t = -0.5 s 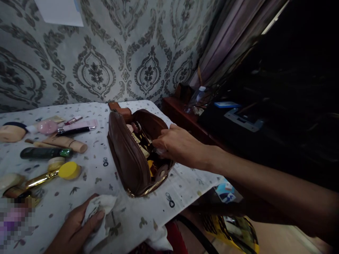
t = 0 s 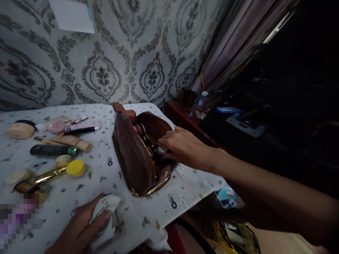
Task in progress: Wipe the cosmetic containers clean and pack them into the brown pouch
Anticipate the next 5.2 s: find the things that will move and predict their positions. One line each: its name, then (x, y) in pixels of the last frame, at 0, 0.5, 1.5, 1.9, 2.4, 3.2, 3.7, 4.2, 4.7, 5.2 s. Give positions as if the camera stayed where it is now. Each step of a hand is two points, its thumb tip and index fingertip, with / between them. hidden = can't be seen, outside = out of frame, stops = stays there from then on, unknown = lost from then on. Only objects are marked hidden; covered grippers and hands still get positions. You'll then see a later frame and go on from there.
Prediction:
white wipe: (106, 215) (105, 215) (51, 245) outside outside outside (34, 209) (57, 181) (64, 196) (77, 191)
beige foundation bottle with black cap: outside outside outside outside outside (61, 217) (65, 222) (74, 197) (80, 178) (86, 177)
left hand: (108, 211)/(113, 207) (109, 214)/(112, 216) (50, 241)/(66, 224) outside outside outside/(11, 244) (37, 193)/(36, 211) (33, 176)/(63, 186) (68, 186)/(77, 191) (81, 189)/(82, 183)
right hand: (163, 154)/(163, 150) (175, 187)/(169, 188) (103, 229)/(112, 244) (40, 249)/outside (58, 238)/(65, 243) (42, 248)/(57, 231) (36, 242)/(50, 236) (62, 200)/(62, 211) (71, 188)/(74, 208) (79, 181)/(80, 169)

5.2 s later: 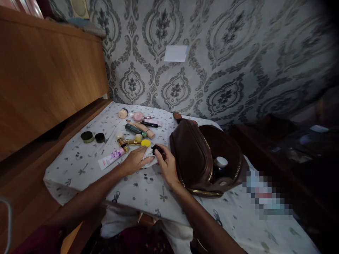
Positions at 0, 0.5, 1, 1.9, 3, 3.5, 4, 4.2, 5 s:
white wipe: (148, 157) (154, 157) (142, 168) (146, 165) (143, 157) (147, 162) (149, 160) (153, 160) (132, 166)
beige foundation bottle with black cap: (154, 152) (159, 151) (155, 157) (151, 159) (152, 161) (154, 158) (153, 158) stops
left hand: (153, 156)/(151, 155) (149, 162)/(154, 147) (140, 174)/(142, 164) (147, 177)/(148, 159) (147, 160)/(147, 152) (136, 173)/(148, 163) (139, 169)/(150, 164) (142, 169)/(155, 164) (136, 161)/(137, 158)
right hand: (156, 150)/(154, 145) (157, 150)/(155, 143) (158, 148)/(160, 143) (154, 151)/(152, 146) (156, 150)/(154, 150) (158, 149)/(155, 149) (154, 151)/(156, 152) (154, 150)/(156, 152) (153, 152)/(154, 149)

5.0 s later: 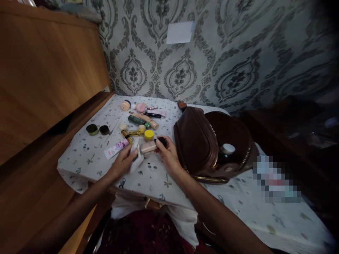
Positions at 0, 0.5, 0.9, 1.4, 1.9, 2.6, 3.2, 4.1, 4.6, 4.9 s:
white wipe: (136, 155) (140, 164) (145, 142) (145, 146) (138, 150) (146, 143) (146, 149) (146, 157) (202, 211) (202, 207)
beige foundation bottle with black cap: (153, 145) (150, 146) (148, 151) (149, 154) (144, 153) (149, 160) (150, 154) (195, 144) (250, 131) (245, 150)
left hand: (139, 150)/(141, 148) (147, 154)/(147, 154) (144, 150)/(147, 137) (146, 152)/(149, 141) (148, 150)/(143, 148) (147, 153)/(152, 145) (149, 144)/(145, 152) (150, 135)/(150, 143) (232, 190)/(231, 171) (216, 190)/(228, 176)
right hand: (156, 141)/(157, 138) (147, 150)/(149, 142) (141, 158)/(144, 148) (141, 158)/(143, 154) (140, 158)/(145, 158) (145, 153)/(145, 156) (143, 160)/(145, 153) unknown

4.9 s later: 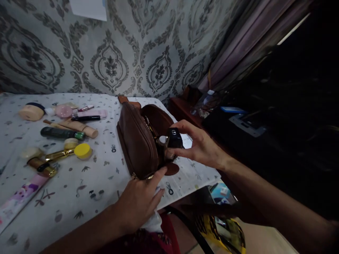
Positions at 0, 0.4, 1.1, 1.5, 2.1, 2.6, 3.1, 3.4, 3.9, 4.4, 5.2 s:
white wipe: (153, 219) (152, 218) (152, 216) (151, 220) (151, 220) (155, 216) (148, 222) (155, 222) (160, 217) (157, 216) (139, 164)
beige foundation bottle with black cap: (173, 143) (171, 147) (171, 151) (168, 148) (164, 145) (161, 143) (161, 143) (161, 143) hidden hidden hidden
left hand: (161, 189)/(167, 168) (159, 188)/(167, 167) (159, 187)/(166, 167) (158, 188)/(167, 167) (158, 188)/(165, 170) (163, 182)/(171, 167) (162, 170)/(178, 161) (170, 166)/(184, 160) (152, 186)/(168, 195) (154, 189)/(164, 196) unknown
right hand: (167, 151)/(168, 131) (169, 152)/(160, 137) (170, 154)/(162, 146) (161, 160)/(158, 150) (170, 150)/(161, 138) (167, 149)/(175, 126) (173, 153)/(175, 134) (174, 153)/(176, 136) (171, 150)/(174, 137) (162, 145)/(157, 142) (166, 139)/(164, 141)

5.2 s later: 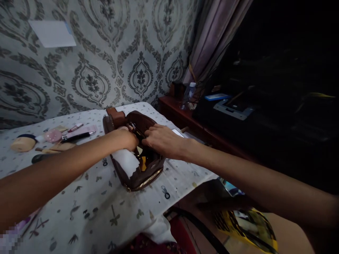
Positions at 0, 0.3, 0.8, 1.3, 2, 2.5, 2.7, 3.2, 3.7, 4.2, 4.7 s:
amber bottle with white cap: hidden hidden (145, 148) (146, 144) (149, 142) (148, 143) (148, 143) (148, 142) stops
white wipe: (125, 175) (123, 164) (126, 165) (126, 165) (128, 166) (127, 168) (127, 168) (128, 167) (130, 169) (128, 174) (129, 174)
right hand: (148, 144)/(148, 146) (149, 145)/(146, 145) (150, 144)/(146, 144) (151, 143)/(152, 121) (153, 147)/(152, 127) (154, 146)/(146, 131) (153, 146)/(147, 142) (153, 148)/(148, 146) (154, 149)/(149, 145) (155, 148)/(147, 140) (155, 150)/(147, 141)

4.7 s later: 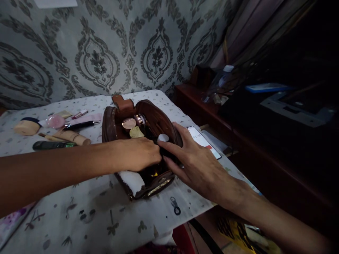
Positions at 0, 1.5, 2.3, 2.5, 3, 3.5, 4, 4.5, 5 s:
amber bottle with white cap: (163, 143) (156, 146) (158, 148) stops
white wipe: (131, 181) (130, 172) (130, 166) (115, 159) (102, 185) (99, 201) (100, 217) (99, 220) (96, 224)
left hand: (149, 161)/(150, 166) (138, 150)/(146, 146) (145, 138)/(149, 133) (134, 102)/(133, 111) (108, 159)/(117, 140) (104, 174)/(109, 150) (100, 191)/(103, 175) (101, 193)/(107, 180) (94, 202)/(102, 189)
right hand: (167, 155)/(158, 141) (158, 146)/(154, 140) (158, 147)/(153, 141) (161, 156)/(156, 151) (169, 209)/(162, 200) (147, 115)/(143, 94) (138, 118)/(133, 107) (135, 114)/(132, 101) (159, 142)/(156, 145)

